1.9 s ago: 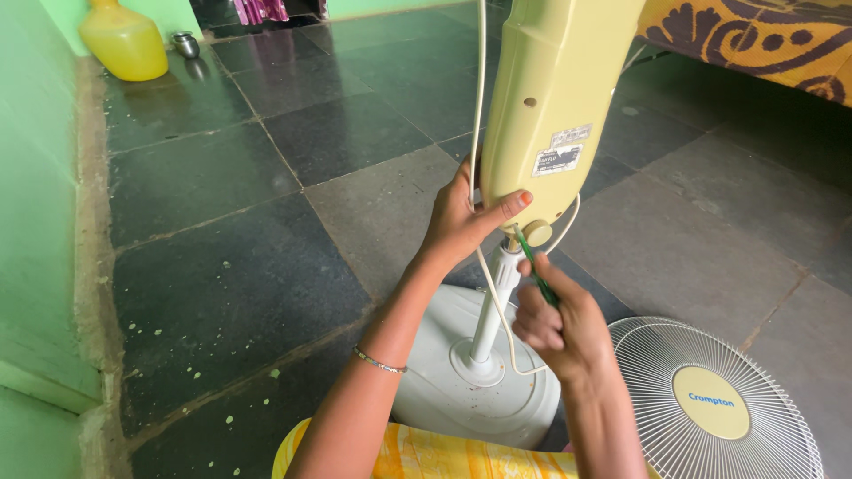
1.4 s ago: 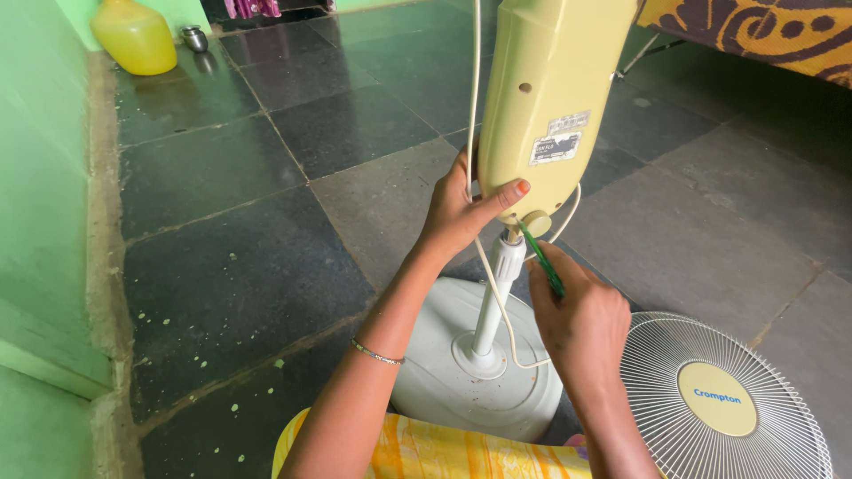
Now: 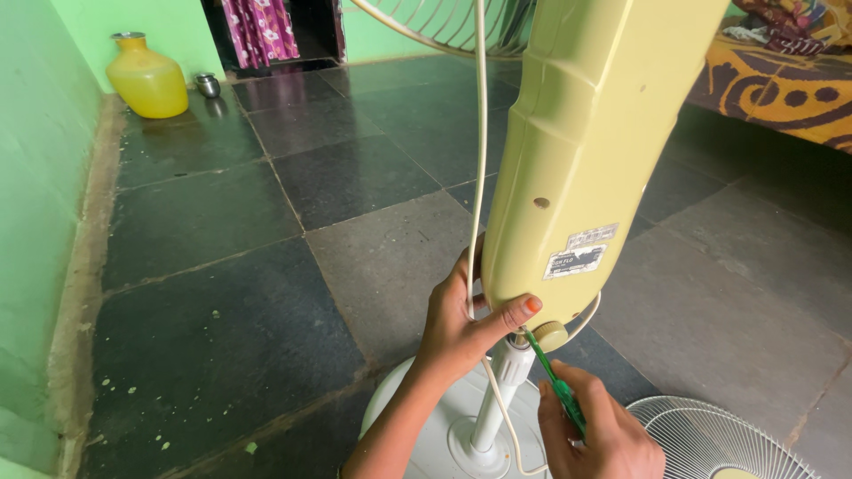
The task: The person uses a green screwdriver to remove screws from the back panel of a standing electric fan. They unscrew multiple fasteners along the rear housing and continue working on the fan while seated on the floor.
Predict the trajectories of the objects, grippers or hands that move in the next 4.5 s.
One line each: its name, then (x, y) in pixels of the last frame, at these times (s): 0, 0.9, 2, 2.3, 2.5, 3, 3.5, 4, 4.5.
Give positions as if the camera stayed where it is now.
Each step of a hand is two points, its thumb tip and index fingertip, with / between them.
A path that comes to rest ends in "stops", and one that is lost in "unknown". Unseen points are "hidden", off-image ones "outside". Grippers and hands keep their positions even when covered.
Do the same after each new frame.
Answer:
green screwdriver: (558, 382) (762, 326) (724, 235) (722, 230) (720, 226) (690, 220) (681, 235) (696, 247) (694, 235)
left hand: (534, 305)/(510, 248) (557, 286)/(456, 206) (631, 196)/(527, 115) (630, 196)/(524, 118) (630, 194)/(526, 116) (628, 192)/(525, 119) (632, 185)/(524, 108) (634, 194)/(525, 118) (631, 190)/(529, 116)
right hand: (541, 388)/(560, 366) (739, 325)/(760, 294) (724, 258)/(713, 220) (732, 248)/(720, 212) (728, 245)/(716, 212) (701, 240)/(691, 212) (690, 227)/(669, 258) (697, 256)/(678, 248) (700, 252)/(701, 223)

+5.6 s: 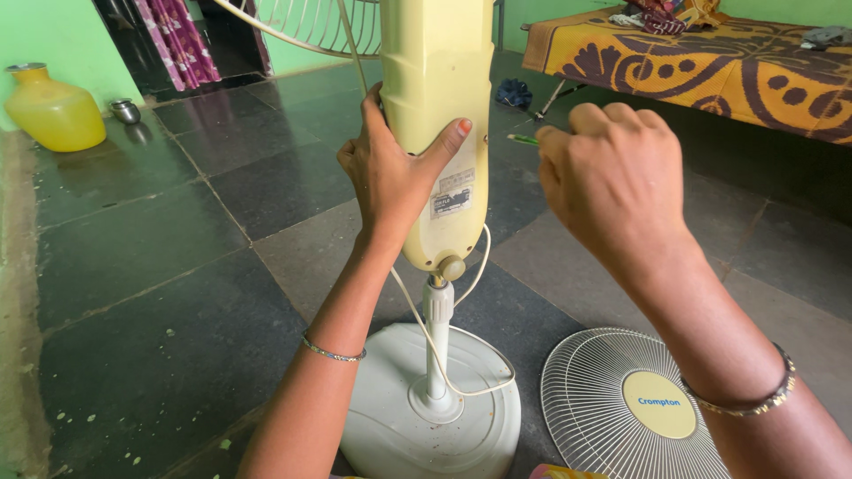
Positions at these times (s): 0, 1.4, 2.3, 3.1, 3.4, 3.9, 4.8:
green screwdriver: (534, 141) (511, 140) (517, 174) (553, 233) (525, 169) (540, 138) (513, 141)
right hand: (550, 148)/(563, 157) (520, 143)/(513, 140) (521, 183)/(519, 173) (539, 226)/(543, 219) (525, 181)/(528, 162) (538, 150)/(525, 130) (520, 142)/(512, 146)

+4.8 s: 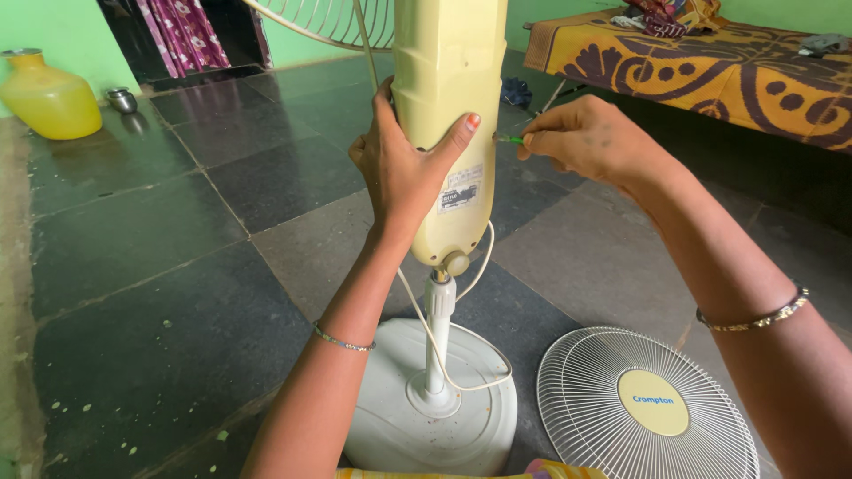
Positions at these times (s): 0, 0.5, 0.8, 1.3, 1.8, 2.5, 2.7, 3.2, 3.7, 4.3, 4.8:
green screwdriver: (522, 140) (554, 209) (560, 205) (594, 196) (525, 145) (503, 133) (501, 132) (534, 133) (510, 130) (540, 127) (516, 138)
left hand: (475, 125)/(404, 79) (469, 126)/(382, 68) (554, 193)/(536, 181) (513, 203)/(544, 161) (448, 120)/(375, 65) (456, 120)/(396, 83) stops
right hand: (529, 140)/(521, 144) (558, 197)/(536, 201) (571, 209)/(554, 207) (598, 200)/(587, 196) (538, 158)/(529, 135) (512, 148)/(513, 135) (514, 140)/(510, 133) (561, 133)/(546, 131) (531, 144)/(520, 129) (565, 136)/(553, 124) (530, 143)/(525, 136)

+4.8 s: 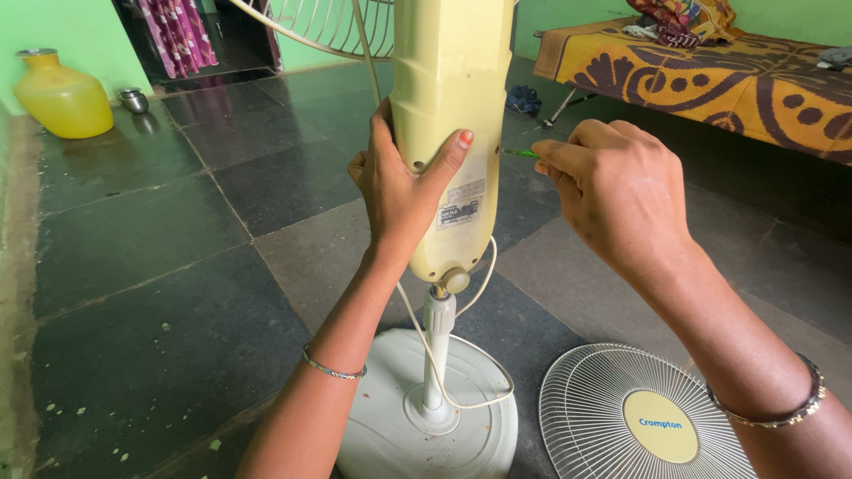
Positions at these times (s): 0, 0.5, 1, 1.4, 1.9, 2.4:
green screwdriver: (532, 156) (508, 159) (512, 151) (545, 198) (537, 166) (550, 180)
right hand: (547, 162)/(542, 154) (516, 182)/(521, 166) (523, 171)/(521, 156) (553, 209)/(546, 191) (541, 179)/(540, 159) (559, 198)/(556, 176)

